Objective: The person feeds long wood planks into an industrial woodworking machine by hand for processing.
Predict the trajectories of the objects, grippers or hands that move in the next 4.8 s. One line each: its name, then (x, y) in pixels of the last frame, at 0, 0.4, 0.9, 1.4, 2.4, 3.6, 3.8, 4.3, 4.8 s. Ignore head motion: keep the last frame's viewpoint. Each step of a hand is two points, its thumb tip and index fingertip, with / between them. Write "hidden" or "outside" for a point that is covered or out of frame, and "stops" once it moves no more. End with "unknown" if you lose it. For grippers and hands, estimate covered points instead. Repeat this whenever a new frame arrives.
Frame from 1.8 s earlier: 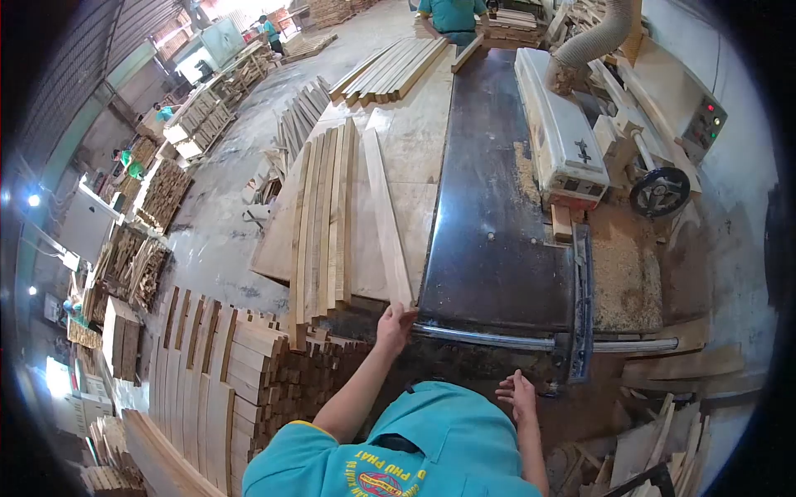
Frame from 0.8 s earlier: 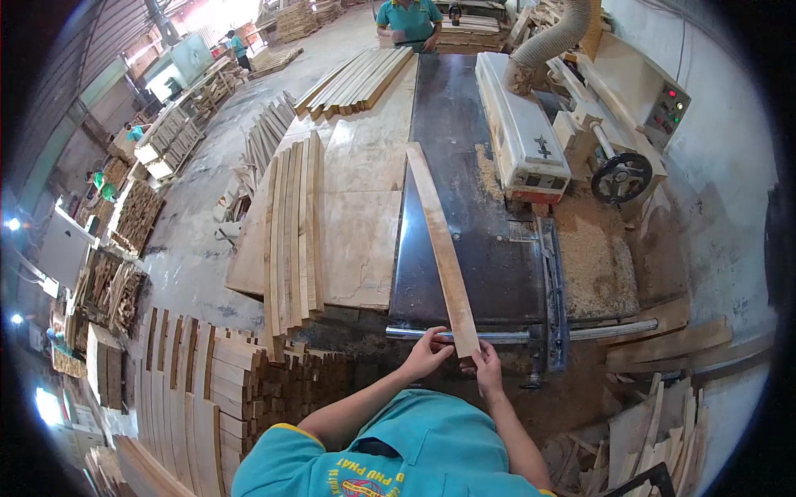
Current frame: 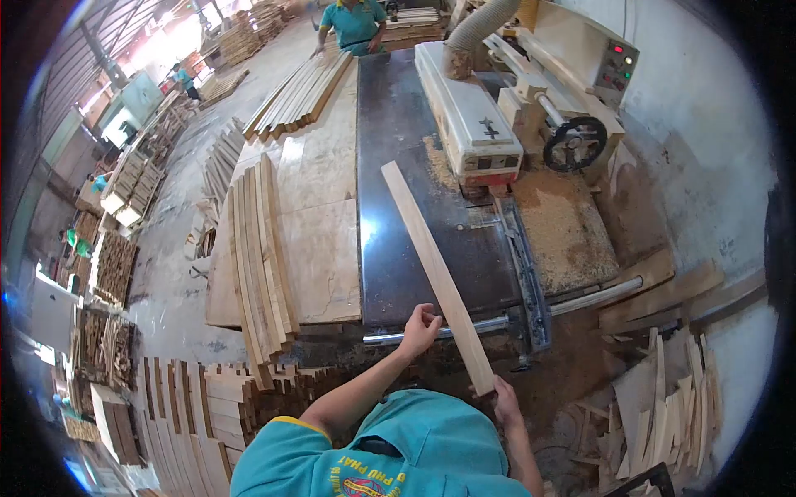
long pale wood plank: (438, 271) (483, 298) (525, 301) (520, 280) (469, 202) (469, 202) (469, 202) hidden hidden
long pale wood plank: (275, 242) (275, 242) (275, 242) (275, 242) (275, 242) (303, 253) (319, 260) (383, 248) (427, 263)
left hand: (441, 317)/(433, 306) (487, 344)/(480, 314) (518, 351)/(510, 318) (519, 316)/(501, 288) (475, 256)/(469, 249) (343, 329)/(347, 329) (367, 343)/(366, 335) (424, 370)/(409, 351) (439, 329)/(431, 314)
right hand: (498, 375)/(481, 374) (530, 421)/(516, 420) (536, 435)/(531, 429) (530, 413)/(523, 407) (517, 346)/(496, 358) (470, 362)/(462, 372) (457, 355)/(450, 365) (428, 355)/(424, 342) (486, 371)/(485, 360)

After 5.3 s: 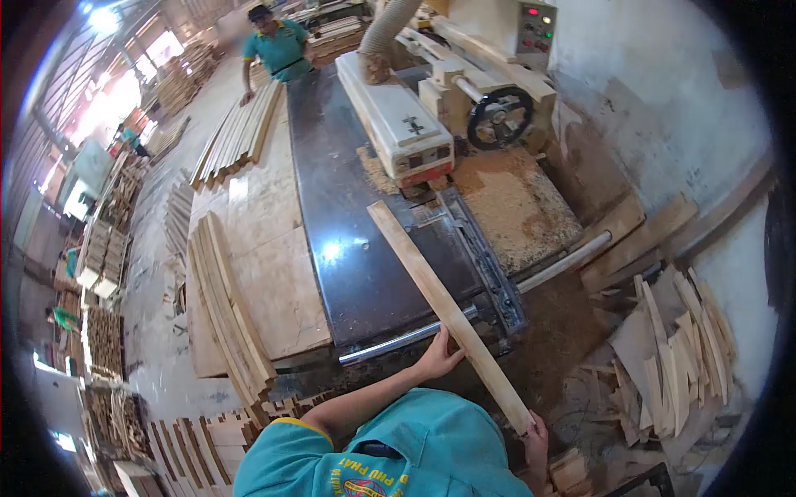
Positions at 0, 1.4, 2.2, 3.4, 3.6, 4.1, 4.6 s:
long pale wood plank: (445, 308) (460, 257) (440, 237) (440, 237) hidden hidden hidden
long wood plank with a knot: (234, 296) (234, 296) (234, 296) (267, 293) (282, 295) (318, 285) (317, 283)
left hand: (464, 347)/(455, 318) (462, 260)/(437, 237) (368, 296)/(363, 294) (315, 355)/(321, 351) (341, 357)/(344, 350) (359, 364)/(369, 357) (350, 359)/(370, 348)
right hand: (530, 421)/(529, 411) (506, 357)/(499, 361) (501, 363)/(489, 371) (468, 356)/(462, 364) (467, 355)/(460, 362) (480, 349)/(445, 349) outside

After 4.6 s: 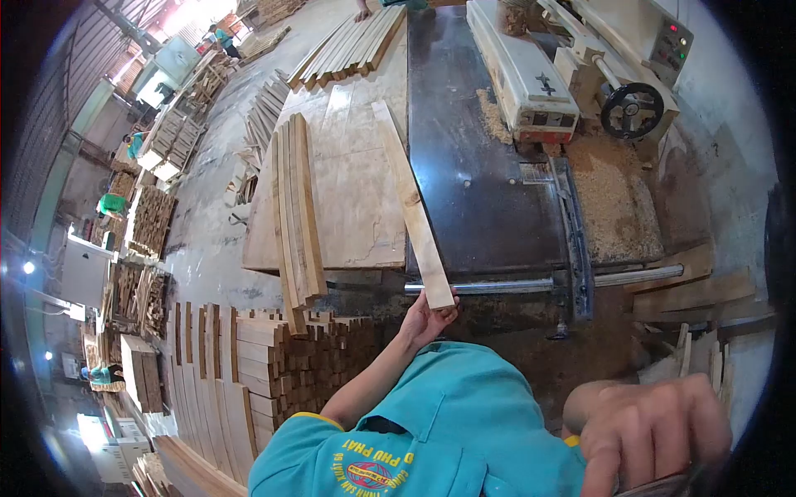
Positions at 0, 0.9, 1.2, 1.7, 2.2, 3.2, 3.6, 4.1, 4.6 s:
long wood plank with a knot: (412, 203) (437, 198) (453, 199) (479, 200) (510, 207) (574, 269) (579, 268) (580, 275) (577, 280)
left hand: (424, 289)/(449, 283) (465, 290)/(445, 264) (474, 300)/(456, 269) (487, 308)/(474, 273) (508, 290)/(510, 274) (561, 315)/(557, 280) (561, 302)/(554, 268) (553, 312)/(552, 279) (548, 313)/(544, 284)

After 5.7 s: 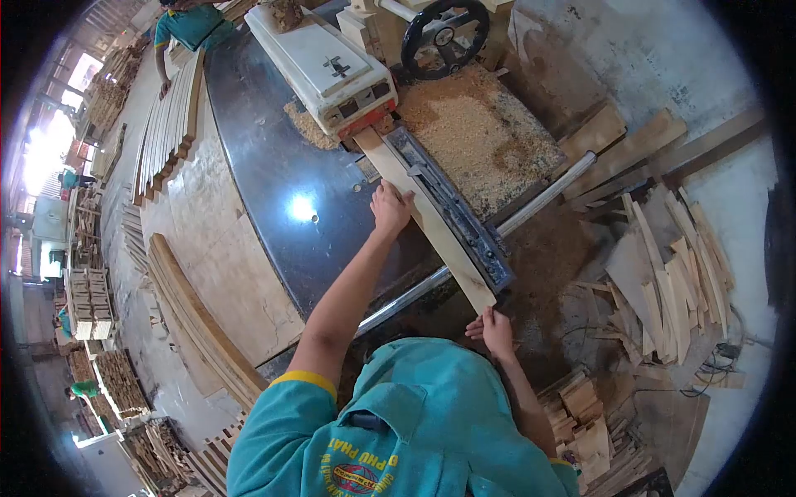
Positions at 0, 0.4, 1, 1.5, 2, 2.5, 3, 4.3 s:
long wood plank with a knot: (425, 217) (401, 215) (354, 205) (354, 205) hidden hidden hidden hidden
long pale wood plank: (203, 316) (203, 316) (203, 316) (210, 319) (245, 309) (282, 281) (347, 273) (430, 226)
left hand: (411, 195)/(387, 183) (385, 207)/(369, 196) (260, 371)/(271, 368) (260, 384)/(267, 376) (325, 367)/(324, 355) (369, 365)/(355, 346) (352, 302)/(344, 294) (433, 228)/(402, 207)
right hand: (487, 307)/(477, 320) (462, 269)/(451, 292) (441, 302)/(435, 320) (443, 314)/(440, 329) (401, 335)/(403, 341) (385, 356)/(381, 345) (479, 331)/(455, 346) (510, 334)/(502, 329)

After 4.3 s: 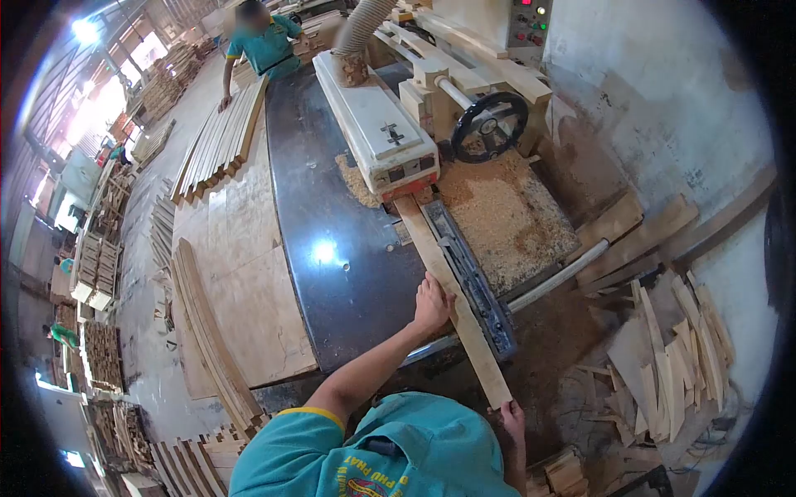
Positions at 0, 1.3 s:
long pale wood plank: (449, 293) (424, 246)
left hand: (452, 295)/(428, 272) (256, 383)/(264, 383)
right hand: (505, 400)/(499, 395) (449, 284)/(438, 299)

